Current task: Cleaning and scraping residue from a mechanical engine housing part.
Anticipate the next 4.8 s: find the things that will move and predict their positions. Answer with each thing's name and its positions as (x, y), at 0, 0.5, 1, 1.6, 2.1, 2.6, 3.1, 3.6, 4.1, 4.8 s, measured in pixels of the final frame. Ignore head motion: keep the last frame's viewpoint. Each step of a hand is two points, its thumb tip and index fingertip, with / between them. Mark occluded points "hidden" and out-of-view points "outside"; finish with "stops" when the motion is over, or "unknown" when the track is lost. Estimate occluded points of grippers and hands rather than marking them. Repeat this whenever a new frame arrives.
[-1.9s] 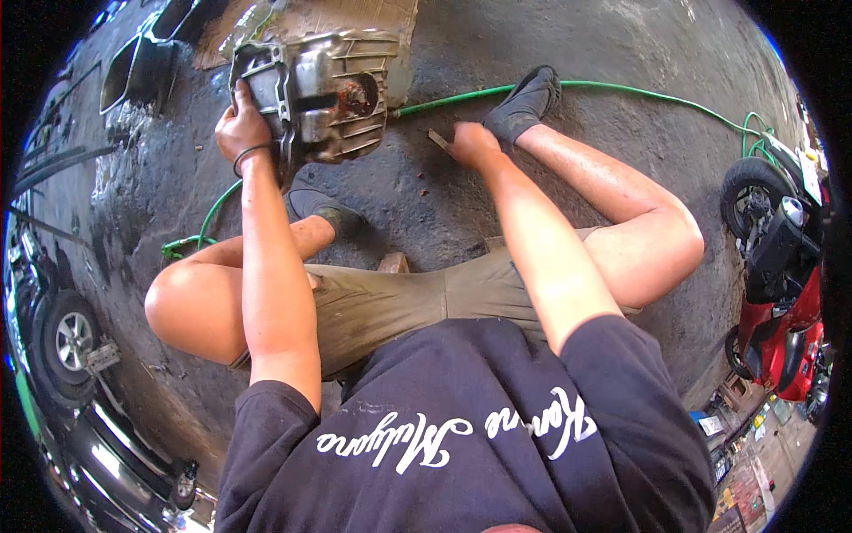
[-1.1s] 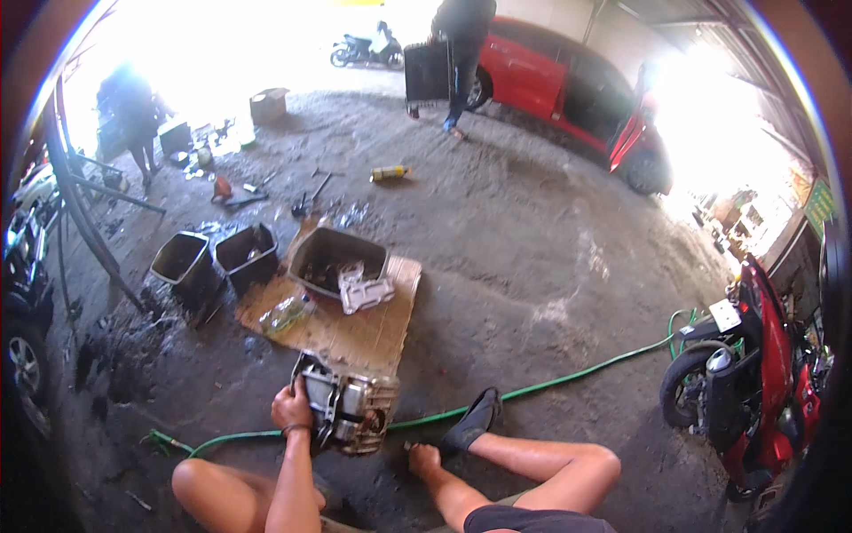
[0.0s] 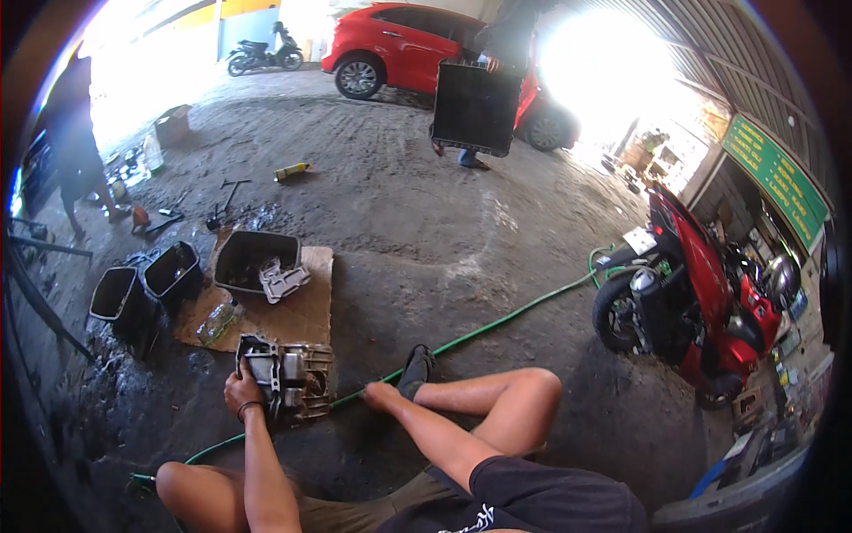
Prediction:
metal engine oil pan: (286, 378) (283, 376) (292, 390) (298, 395) (304, 399) (304, 402) (311, 406) stops
small flat metal scraper blade: hidden (358, 364) (343, 376) (346, 394) (348, 408) (353, 402) (352, 418) (356, 412) (343, 407) (351, 409)
left hand: (241, 359)/(242, 378) (246, 351)/(240, 367) (244, 337)/(235, 353) (247, 337)/(238, 354) (253, 343)/(244, 362) (258, 341)/(248, 359) (263, 349)/(255, 368) (263, 350)/(255, 367) (257, 345)/(247, 366) (260, 346)/(254, 367)
right hand: (363, 397)/(368, 399) (369, 364)/(372, 370) (350, 382)/(355, 380) (350, 383)/(356, 386) (352, 407)/(357, 412) (359, 398)/(364, 399) (353, 421)/(358, 431) (359, 416)/(363, 428) (351, 413)/(358, 418) (355, 409)/(362, 410)

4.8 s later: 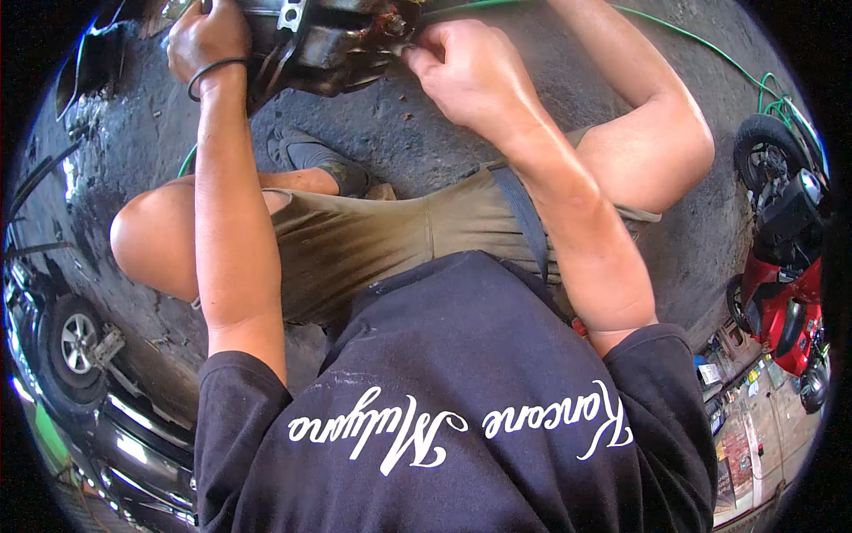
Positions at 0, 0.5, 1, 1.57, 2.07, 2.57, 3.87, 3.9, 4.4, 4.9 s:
metal engine oil pan: (326, 37) (343, 34) (340, 33) (291, 20) (290, 21) (293, 26) (313, 29) (315, 27) (315, 21) outside
small flat metal scraper blade: (398, 51) (401, 73) (418, 59) outside (371, 15) hidden hidden hidden (361, 13) (349, 14)
left hand: outside/(216, 15) outside/(224, 17) outside/(220, 18) outside/(198, 7) outside/(197, 8) outside outside/(196, 7) outside/(197, 7) outside outside
right hand: (407, 52)/(422, 54) (406, 80)/(410, 104) (419, 62)/(420, 89) (406, 5)/(420, 9) (392, 12)/(409, 19) (379, 5)/(391, 19) (377, 30)/(376, 19) (377, 29)/(377, 16) (383, 21)/(397, 19) (379, 13)/(390, 8)

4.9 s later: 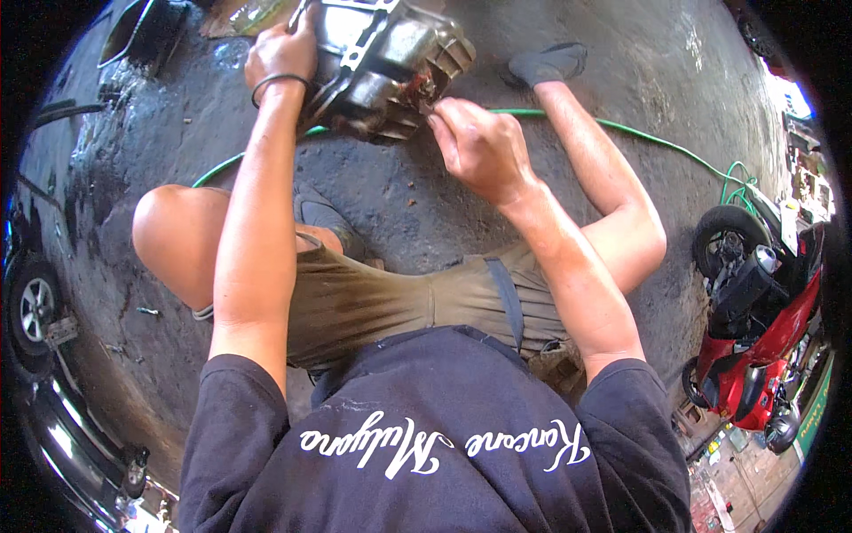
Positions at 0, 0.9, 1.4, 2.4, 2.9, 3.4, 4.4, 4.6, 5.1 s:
metal engine oil pan: (383, 67) (366, 55) (361, 60) (365, 55) (364, 57) (366, 55) (382, 64) (383, 65) (392, 69)
small flat metal scraper blade: (425, 111) (418, 97) (430, 177) stops
left hand: (314, 4)/(291, 28) (304, 9)/(284, 32) (298, 14)/(280, 41) (305, 11)/(284, 39) (304, 13)/(282, 36) (299, 13)/(277, 39) (312, 6)/(293, 35) (312, 5)/(296, 33) (318, 5)/(301, 32)
right hand: (439, 113)/(448, 111) (431, 104)/(439, 102) (448, 149)/(458, 150) (423, 141)/(419, 95) (466, 139)/(470, 92) (442, 122)/(447, 113) (429, 81)/(446, 70) (432, 80)/(447, 70) (456, 81)/(453, 83)

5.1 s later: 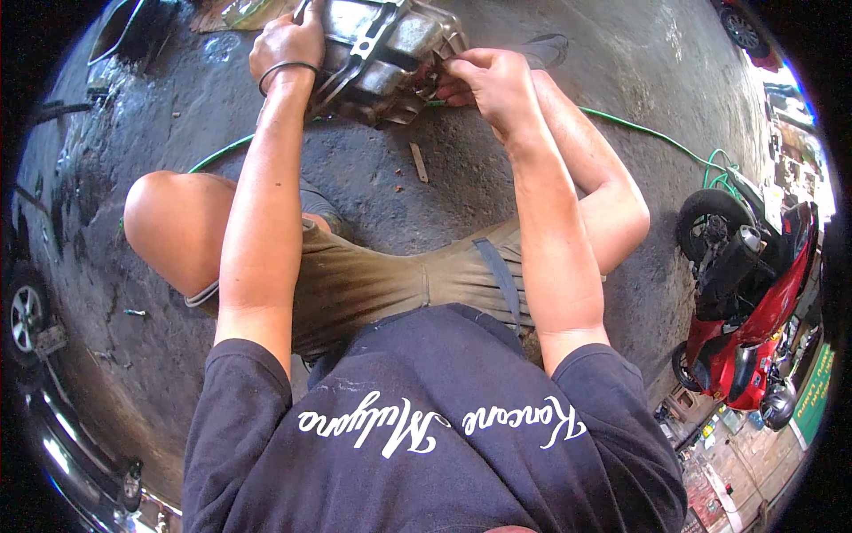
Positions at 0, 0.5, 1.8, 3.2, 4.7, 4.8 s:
metal engine oil pan: (381, 56) (373, 61) (355, 67) (366, 72) (368, 62) (368, 61)
left hand: outside/(294, 22) outside/(287, 21) outside/(266, 23) outside/(281, 13) stops
right hand: (444, 65)/(440, 67) (428, 77)/(434, 62) (520, 72)/(524, 67) (427, 37)/(441, 33) (450, 126)/(456, 119) (457, 139)/(458, 128)

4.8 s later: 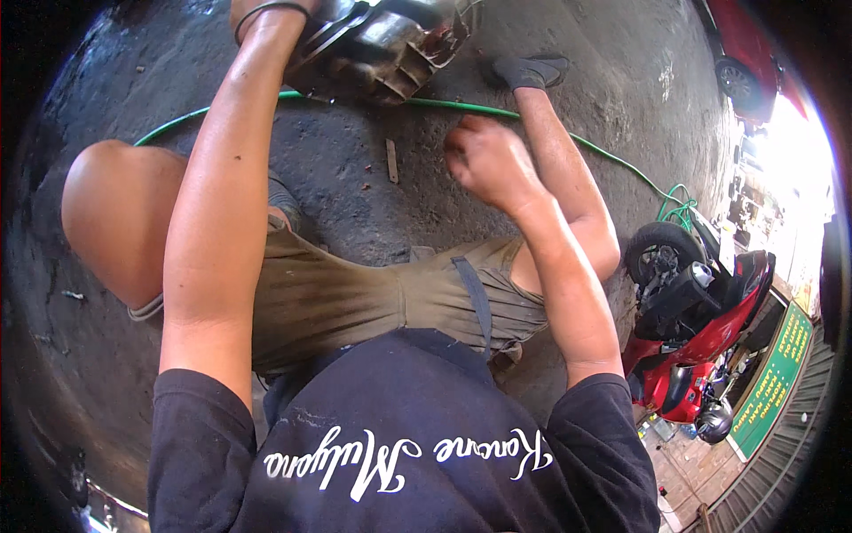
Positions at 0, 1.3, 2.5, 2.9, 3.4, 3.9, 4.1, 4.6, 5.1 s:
metal engine oil pan: (377, 44) (378, 51) (370, 43) (361, 40) (380, 44) (366, 46) (366, 39) (391, 62) (363, 51)
left hand: outside outside outside outside outside/(292, 4) outside/(273, 5) outside/(276, 13) (327, 16)/(306, 37) (293, 7)/(277, 32)
right hand: (453, 151)/(456, 139) (460, 50)/(452, 74) (456, 42)/(439, 65) (434, 49)/(449, 48) (472, 66)/(450, 86) (437, 70)/(448, 69) (462, 57)/(447, 78) (493, 82)/(468, 95) (478, 64)/(466, 81)

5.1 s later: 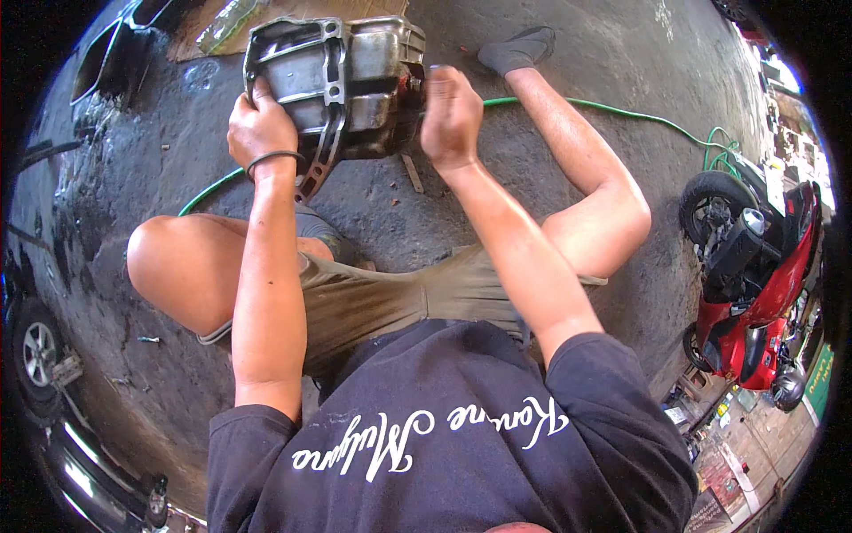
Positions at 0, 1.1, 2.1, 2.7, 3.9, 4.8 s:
metal engine oil pan: (338, 91) (380, 113) (377, 111) (392, 119) (355, 121) (338, 116)
left hand: (262, 78)/(261, 98) (298, 80)/(293, 96) (303, 91)/(296, 103) (341, 117)/(339, 124) (297, 127)/(301, 125) (264, 111)/(271, 113)
right hand: (433, 71)/(432, 89) (452, 147)/(449, 153) (472, 118)/(455, 127) (486, 95)/(482, 119) (444, 81)/(449, 108) (417, 111)/(427, 124)

